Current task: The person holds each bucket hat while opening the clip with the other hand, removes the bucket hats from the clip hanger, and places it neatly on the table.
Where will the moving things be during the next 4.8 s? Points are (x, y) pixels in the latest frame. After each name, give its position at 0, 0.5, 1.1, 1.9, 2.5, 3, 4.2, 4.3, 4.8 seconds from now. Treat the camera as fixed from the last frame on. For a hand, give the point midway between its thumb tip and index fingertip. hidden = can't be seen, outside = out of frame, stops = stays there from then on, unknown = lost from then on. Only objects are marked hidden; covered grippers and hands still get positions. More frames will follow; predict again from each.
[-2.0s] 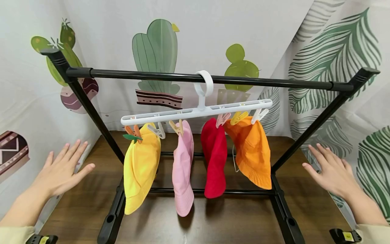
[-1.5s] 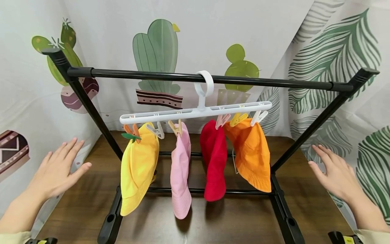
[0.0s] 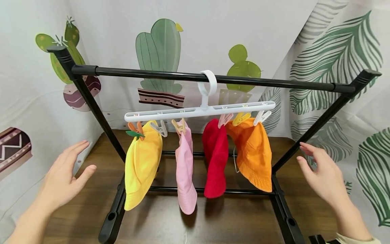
left hand: (93, 155) (98, 154) (110, 155) (122, 154) (127, 155) (130, 158) (134, 161) stops
right hand: (302, 151) (289, 148) (276, 146) (255, 145) (235, 143) (222, 145) (186, 145) (182, 145) (167, 147)

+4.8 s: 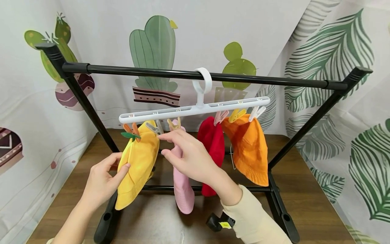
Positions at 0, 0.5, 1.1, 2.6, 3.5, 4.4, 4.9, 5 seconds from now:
yellow bucket hat: (137, 165) (136, 168) (133, 175) (136, 190) (137, 190) (127, 184) (125, 185) (124, 185)
left hand: (129, 163) (131, 166) (131, 169) (138, 173) (139, 173) (128, 172) (126, 174) (124, 175)
right hand: (162, 146) (151, 145) (142, 144) (137, 140) stops

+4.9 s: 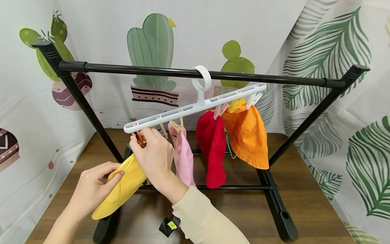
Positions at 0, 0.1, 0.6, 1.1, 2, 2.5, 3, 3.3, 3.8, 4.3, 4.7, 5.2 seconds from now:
yellow bucket hat: (124, 184) (123, 185) (122, 188) (116, 189) (98, 184) (84, 183) (74, 186) (67, 188) (65, 185) (63, 182) (61, 180) (73, 168)
left hand: (124, 174) (123, 174) (124, 177) (115, 175) (88, 174) (63, 175) (46, 180) (37, 184) unknown

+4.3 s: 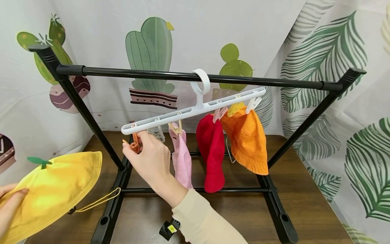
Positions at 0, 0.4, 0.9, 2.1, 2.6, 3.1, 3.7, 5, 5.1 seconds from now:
yellow bucket hat: (60, 187) (58, 185) (71, 172) (92, 158) (99, 158) (96, 155) (95, 156) (95, 152) (95, 152)

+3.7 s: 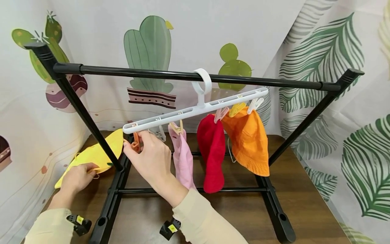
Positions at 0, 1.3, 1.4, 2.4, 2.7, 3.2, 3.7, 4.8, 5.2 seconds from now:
left hand: (97, 171) (104, 166) (104, 166) (106, 165) (106, 163) (100, 159) (101, 158) (102, 159) (103, 161)
right hand: (131, 141) (131, 141) (131, 141) (129, 140) (129, 139) (131, 139) (130, 138) (133, 133) (134, 132)

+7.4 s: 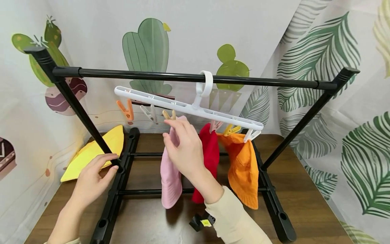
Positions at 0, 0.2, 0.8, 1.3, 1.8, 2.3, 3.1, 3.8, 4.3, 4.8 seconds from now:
pink bucket hat: (171, 171) (171, 171) (171, 171) (171, 171) (171, 171) (171, 171) (170, 162) (167, 164) (166, 167) (163, 172)
left hand: (117, 163) (124, 162) (136, 156) (149, 153) (158, 152) (167, 152) (167, 155) (164, 158) stops
right hand: (166, 128) (171, 127) (178, 125) (184, 122) (183, 121) (182, 121) (179, 118) (176, 117) (174, 119) (174, 120)

